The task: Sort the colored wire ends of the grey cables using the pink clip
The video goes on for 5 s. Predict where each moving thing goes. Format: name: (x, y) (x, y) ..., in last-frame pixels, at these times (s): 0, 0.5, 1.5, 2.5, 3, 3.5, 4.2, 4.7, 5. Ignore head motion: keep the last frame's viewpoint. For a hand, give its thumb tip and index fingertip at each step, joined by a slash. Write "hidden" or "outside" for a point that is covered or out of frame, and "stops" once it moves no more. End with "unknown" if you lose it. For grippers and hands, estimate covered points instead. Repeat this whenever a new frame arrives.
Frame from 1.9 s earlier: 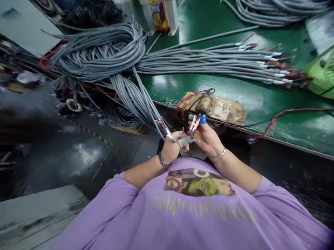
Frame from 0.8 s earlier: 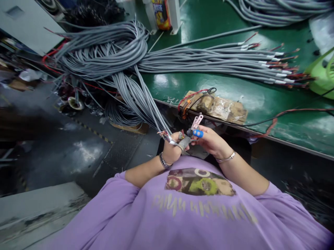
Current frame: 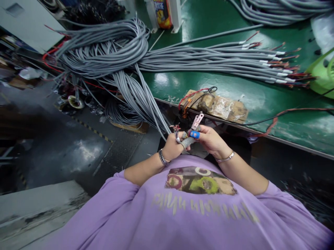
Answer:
grey cable with colored wire ends: (177, 138) (167, 136) (177, 135) (181, 140) (176, 137) (167, 133) (168, 134) (165, 132) (169, 133)
left hand: (196, 141)/(189, 145) (188, 135)/(185, 143) (196, 133)/(191, 142) (194, 145)/(190, 149) (195, 141)/(191, 146) (188, 135)/(187, 143) (188, 135)/(187, 143) (185, 134)/(184, 142) (189, 138)/(185, 143)
right hand: (191, 135)/(191, 135) (198, 125)/(194, 127) (202, 113)/(194, 118) (189, 136)/(191, 136) (191, 136)/(193, 136) (188, 134)/(188, 133) (186, 132)/(189, 134) (193, 130)/(191, 129) (188, 133)/(185, 131)

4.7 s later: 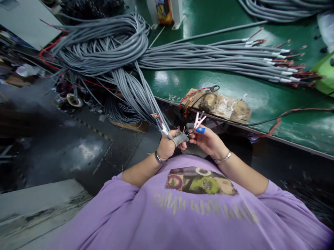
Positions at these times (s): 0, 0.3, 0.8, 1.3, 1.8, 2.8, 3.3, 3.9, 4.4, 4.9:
grey cable with colored wire ends: (165, 132) (169, 133) (169, 132) (172, 130) (176, 133) (174, 123) (175, 123) (170, 128) (173, 130) (169, 133)
left hand: (186, 135)/(185, 142) (190, 138)/(186, 143) (188, 137)/(186, 143) (190, 140)/(185, 145) (193, 144)/(185, 149) (197, 135)/(193, 140) (196, 136)/(192, 141) (194, 135)/(192, 141) (195, 135)/(191, 141) (193, 138)/(190, 145)
right hand: (194, 130)/(192, 129) (189, 133)/(186, 131) (189, 129)/(191, 129) (199, 132)/(189, 128) (189, 136)/(188, 134) (210, 110)/(191, 121) (208, 108)/(194, 119) (204, 116)/(197, 123) (206, 109)/(196, 119) (212, 110)/(194, 120)

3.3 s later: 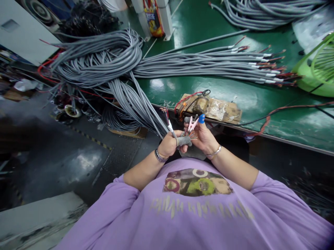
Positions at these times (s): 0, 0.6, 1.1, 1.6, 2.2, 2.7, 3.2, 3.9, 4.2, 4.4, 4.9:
grey cable with colored wire ends: (171, 128) (166, 133) (169, 135) (165, 138) (172, 141) (173, 142) (164, 140) (170, 141) (167, 142) (164, 144) (172, 142)
left hand: (191, 139)/(189, 144) (189, 138)/(188, 144) (190, 138)/(188, 144) (188, 141)/(186, 148) (192, 137)/(189, 143) (191, 138)/(189, 144) (185, 137)/(185, 141) (189, 136)/(187, 141) (187, 138)/(186, 143) (184, 140)/(185, 145) (189, 135)/(188, 139)
right hand: (201, 111)/(189, 122) (198, 119)/(192, 126) (199, 113)/(190, 122) (205, 113)/(188, 124) (199, 115)/(190, 122) (200, 115)/(191, 122) (196, 118)/(189, 123) (197, 113)/(190, 122) (203, 113)/(192, 122) (201, 112)/(190, 122) (201, 115)/(185, 126)

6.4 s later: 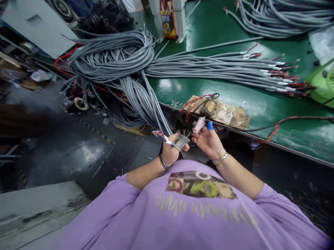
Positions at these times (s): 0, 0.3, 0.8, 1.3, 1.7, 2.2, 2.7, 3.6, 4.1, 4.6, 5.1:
grey cable with colored wire ends: (168, 140) (159, 131) (158, 134) (168, 140) (181, 151) (186, 152) (173, 154) (184, 150) (167, 137) (175, 142) (170, 136)
left hand: (186, 138)/(187, 142) (176, 129)/(183, 133) (178, 136)/(179, 138) (183, 142)/(183, 146) (188, 153)/(184, 156) (188, 154)/(185, 156) (164, 141)/(173, 141) (196, 156)/(190, 159) (186, 140)/(186, 145) (193, 147)/(188, 152) (190, 141)/(186, 146)
right hand: (209, 122)/(199, 129) (205, 168)/(203, 170) outside outside (189, 160)/(190, 153) (190, 162)/(192, 153) (203, 154)/(204, 150) (189, 146)/(192, 146) (190, 147)/(193, 148) (188, 144)/(190, 142) (190, 141)/(193, 141)

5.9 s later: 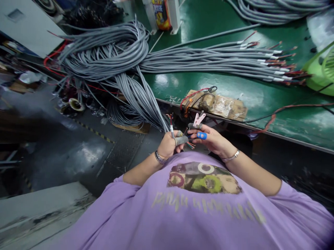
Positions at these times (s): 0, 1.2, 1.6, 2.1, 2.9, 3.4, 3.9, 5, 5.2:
grey cable with colored wire ends: (172, 130) (174, 132) (176, 131) (174, 131) (180, 123) (177, 129) (179, 126) (180, 128) (181, 129)
left hand: (189, 138)/(183, 143) (190, 139)/(184, 146) (191, 140)/(185, 145) (191, 141)/(185, 146) (197, 137)/(190, 139) (197, 138)/(190, 144) (198, 135)/(190, 141) stops
right hand: (196, 136)/(192, 128) (194, 131)/(192, 129) (191, 134)/(193, 128) (201, 121)/(202, 124) (205, 108)/(197, 117) (202, 114)/(195, 121) (205, 108)/(196, 117) stops

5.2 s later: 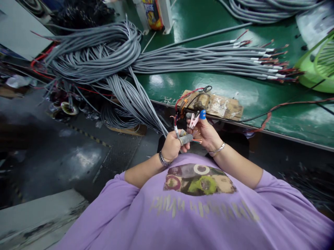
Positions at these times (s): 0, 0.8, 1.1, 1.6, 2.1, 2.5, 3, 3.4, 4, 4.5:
grey cable with colored wire ends: (176, 131) (174, 131) (174, 134) (176, 137) (171, 135) (178, 133) (172, 135) (176, 134) (171, 132) (165, 130)
left hand: (194, 135)/(188, 143) (189, 131)/(186, 138) (188, 134)/(185, 140) (190, 138)/(185, 143) (187, 136)/(183, 144) (193, 134)/(188, 140) (186, 135)/(183, 141) (191, 137)/(187, 143) (186, 135)/(182, 141) (182, 132)/(180, 137)
right hand: (202, 107)/(191, 117) (199, 110)/(192, 118) (202, 110)/(192, 119) (190, 136)/(191, 136) (196, 120)/(196, 125) (202, 110)/(190, 118) (200, 131)/(193, 131) (192, 134)/(193, 135) (188, 133)/(188, 134) (185, 135)/(187, 135)

